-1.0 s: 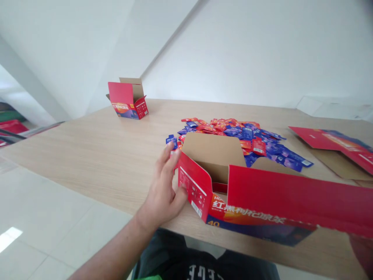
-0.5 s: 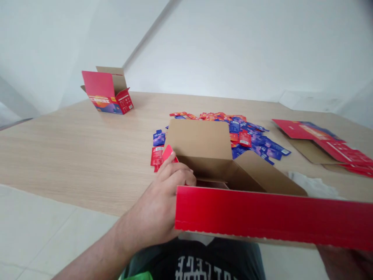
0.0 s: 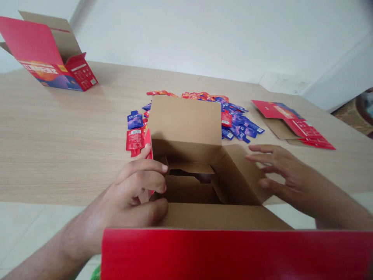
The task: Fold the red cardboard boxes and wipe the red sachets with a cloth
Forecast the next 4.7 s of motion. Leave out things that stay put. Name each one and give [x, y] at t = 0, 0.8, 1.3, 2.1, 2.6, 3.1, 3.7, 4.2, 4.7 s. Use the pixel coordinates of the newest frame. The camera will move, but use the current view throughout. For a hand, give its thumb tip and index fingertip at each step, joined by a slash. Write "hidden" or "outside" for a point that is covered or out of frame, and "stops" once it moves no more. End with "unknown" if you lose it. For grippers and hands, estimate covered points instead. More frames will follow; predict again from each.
red cardboard box: [195, 187] [195, 185] [200, 180] [196, 177] [190, 178] [199, 179] stops
left hand: [158, 193]/[161, 192] [150, 194]/[159, 197] [143, 201]/[156, 207] [149, 198]/[166, 198] [150, 200]/[162, 200] [151, 199]/[160, 200] [155, 196]/[158, 201] [156, 195]/[159, 202] [155, 193]/[162, 197]
right hand: [256, 180]/[244, 159] [241, 163]/[233, 159] [244, 158]/[237, 154] [236, 168]/[225, 149] unknown

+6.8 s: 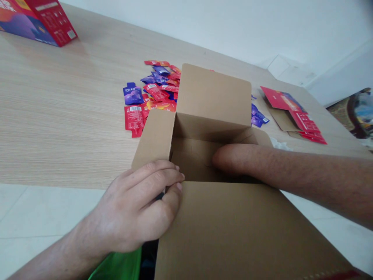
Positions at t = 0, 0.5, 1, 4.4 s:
left hand: [175, 184]/[187, 184] [172, 184]/[184, 180] [169, 187]/[181, 190] [161, 188]/[180, 188]

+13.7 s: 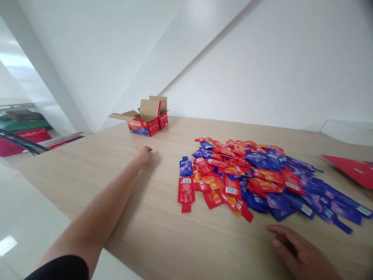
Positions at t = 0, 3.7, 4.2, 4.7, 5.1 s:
red cardboard box: [356, 171] hidden outside [288, 278] outside
left hand: [157, 150]/[153, 148] [226, 212]/[225, 182] outside [201, 249]/[225, 235] outside

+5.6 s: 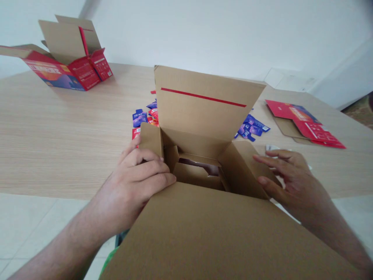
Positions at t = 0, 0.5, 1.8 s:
red cardboard box: [204, 171] [209, 174] [211, 178]
left hand: [160, 180]/[176, 180] [163, 181]/[180, 182] [155, 195]/[171, 195]
right hand: [260, 175]/[256, 159] [204, 188]/[197, 164] [186, 181]/[186, 175]

